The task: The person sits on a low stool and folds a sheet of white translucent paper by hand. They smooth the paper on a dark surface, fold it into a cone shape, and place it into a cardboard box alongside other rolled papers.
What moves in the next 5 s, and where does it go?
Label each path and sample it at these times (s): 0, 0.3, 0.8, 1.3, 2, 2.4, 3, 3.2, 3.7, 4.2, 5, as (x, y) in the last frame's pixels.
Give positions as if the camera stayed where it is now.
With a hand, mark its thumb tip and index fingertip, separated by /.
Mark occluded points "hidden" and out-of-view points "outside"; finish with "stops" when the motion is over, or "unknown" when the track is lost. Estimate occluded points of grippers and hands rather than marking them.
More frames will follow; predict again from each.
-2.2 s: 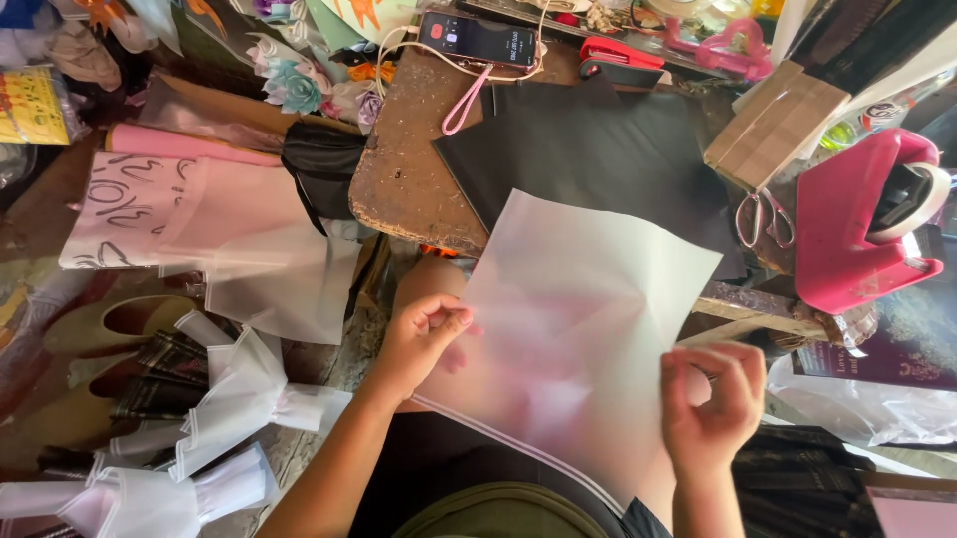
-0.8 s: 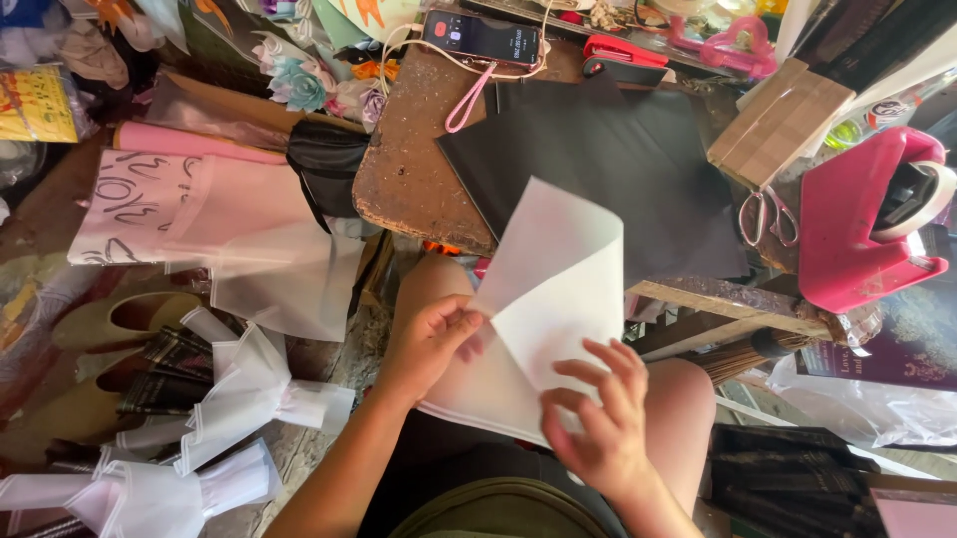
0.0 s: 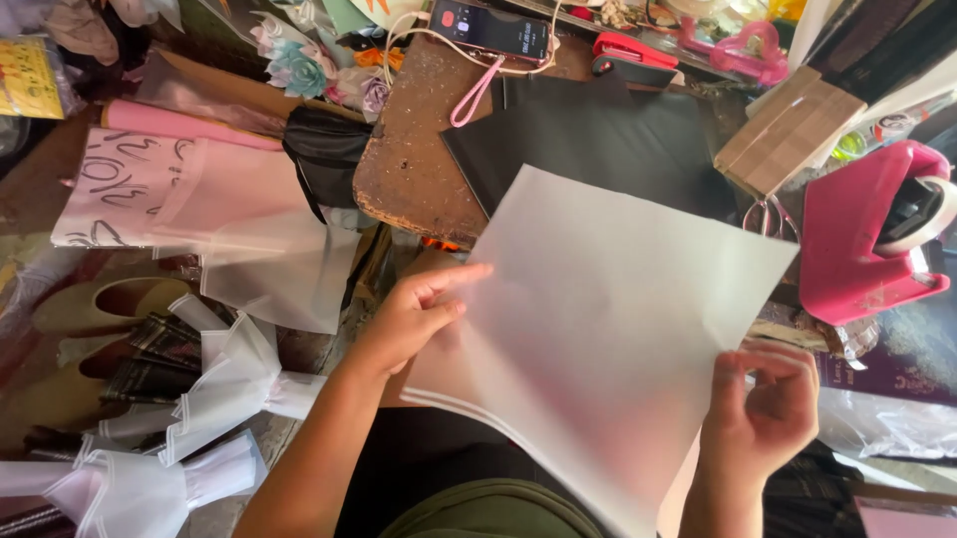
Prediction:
white translucent paper sheet: (598, 329) (542, 341) (542, 341) (552, 307) (533, 321) (534, 333) (531, 351) (519, 361) (521, 362) (547, 312) (547, 313)
left hand: (461, 307)/(489, 271) (505, 341)/(525, 298) (499, 338)/(515, 316) (503, 317)/(496, 286) (483, 301)/(478, 315) (468, 343)/(434, 286) (443, 409)/(468, 331) (460, 326)/(485, 317) (488, 344)/(491, 347) (472, 342)/(493, 348) (486, 348)/(500, 360)
right hand: (726, 353)/(733, 365) (577, 398)/(583, 402) (606, 378)/(638, 326) (582, 310)/(584, 309) (560, 347)/(552, 329) (560, 345)/(556, 332) (561, 369)/(557, 351) (554, 380)/(549, 360) (574, 413)/(572, 397) (574, 373)/(561, 393) (579, 365)/(568, 369)

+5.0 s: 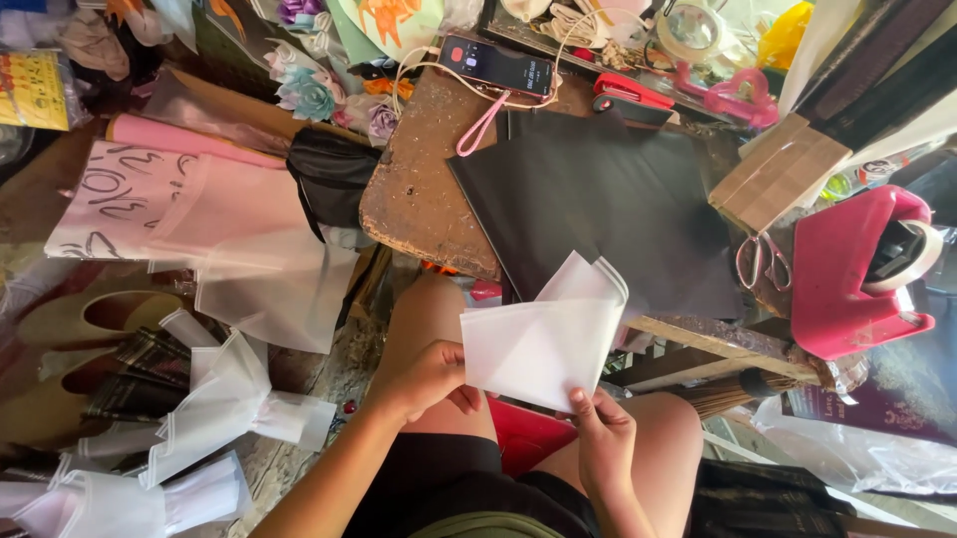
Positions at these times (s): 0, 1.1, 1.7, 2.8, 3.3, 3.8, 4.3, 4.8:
white translucent paper sheet: (546, 341) (553, 341) (547, 335) (574, 358) (546, 376) (536, 370) (539, 372) (570, 320)
left hand: (486, 374)/(499, 386) (546, 378)/(540, 354) (544, 375)/(540, 356) (545, 398)/(545, 366) (514, 370)/(532, 354) (512, 359)/(504, 360) (493, 338)/(496, 345) (495, 343)/(505, 355)
right hand: (576, 393)/(566, 396) (572, 408)/(574, 402) (566, 397)/(570, 405) (610, 400)/(581, 374) (600, 368)/(604, 367) (592, 365)/(588, 365) (603, 373)/(598, 365) (590, 384)/(593, 401)

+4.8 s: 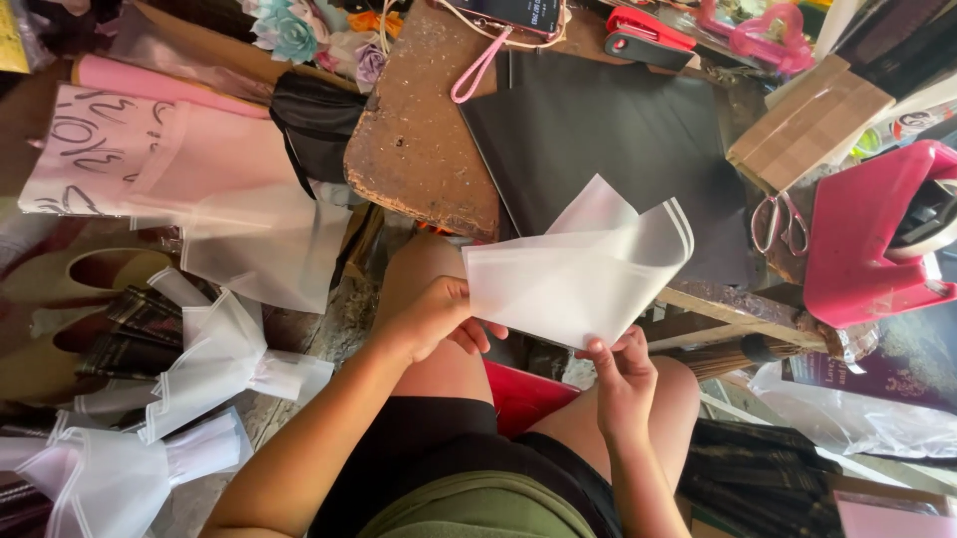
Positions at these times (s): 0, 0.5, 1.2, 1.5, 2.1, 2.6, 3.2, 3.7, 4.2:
white translucent paper sheet: (576, 276) (569, 283) (558, 283) (559, 283) (558, 306) (547, 316) (541, 314) (582, 287) (588, 277)
left hand: (497, 299)/(507, 311) (483, 292)/(515, 309) (521, 308)/(514, 302) (522, 308)/(515, 301) (521, 303)/(543, 291) (516, 310)/(520, 301) (498, 288)/(504, 301) (496, 295)/(487, 307) (495, 293)/(514, 294)
right hand: (594, 342)/(596, 359) (589, 334)/(591, 351) (580, 333)/(591, 331) (582, 336)/(593, 330) (603, 339)/(602, 320) (616, 324)/(596, 317) (608, 335)/(620, 315) (603, 344)/(599, 348) (594, 337)/(594, 350)

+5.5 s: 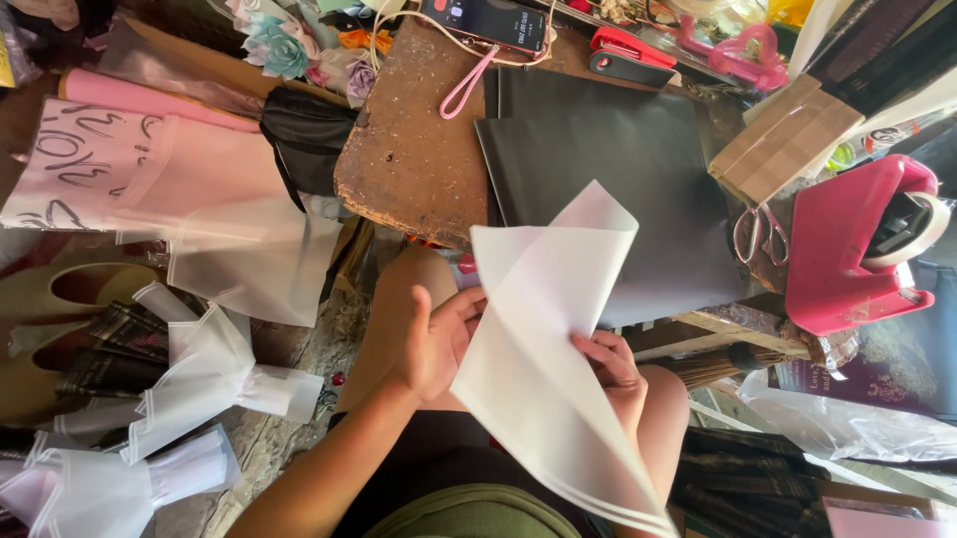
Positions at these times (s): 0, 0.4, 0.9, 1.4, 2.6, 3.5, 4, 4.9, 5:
white translucent paper sheet: (541, 336) (535, 338) (533, 335) (562, 284) (554, 283) (572, 305) (586, 305) (605, 306) (609, 308)
left hand: (414, 288)/(502, 290) (494, 311)/(506, 303) (491, 307)/(496, 310) (486, 313)/(503, 299) (517, 309)/(504, 287) (560, 351)/(551, 326) (574, 344)/(561, 313) (579, 339)/(569, 324) (584, 340)/(576, 326)
right hand: (568, 369)/(577, 342) (590, 346)/(589, 349) (594, 361)/(589, 351) (596, 344)/(588, 354) (583, 347)/(586, 343) (566, 381)/(562, 382) (574, 375)/(575, 368) (596, 374)/(597, 370) (599, 375)/(600, 370)

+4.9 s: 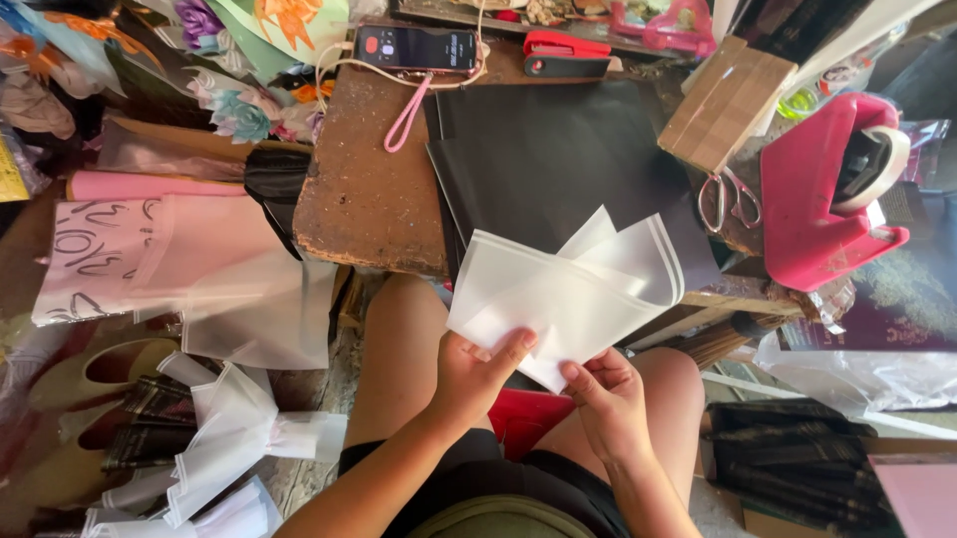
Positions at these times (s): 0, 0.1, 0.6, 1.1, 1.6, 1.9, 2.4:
white translucent paper sheet: (561, 299) (564, 300) (781, 314) (880, 356) (898, 350) (865, 320) (487, 251)
cardboard box with rolled papers: (724, 105) (724, 105) (724, 105) (728, 107) (738, 148) (636, 302) (500, 360)
left hand: (530, 337)/(524, 323) (533, 337)/(529, 324) (631, 199)/(624, 158) (728, 101)/(681, 78) (733, 154)/(693, 135) (628, 329)/(598, 248) (504, 363)/(463, 283)
right hand: (569, 367)/(571, 362) (572, 367)/(573, 362) (721, 364)/(723, 369) (797, 391)/(777, 395) (813, 398)/(801, 401) (769, 372)/(748, 386) (521, 322)/(536, 311)

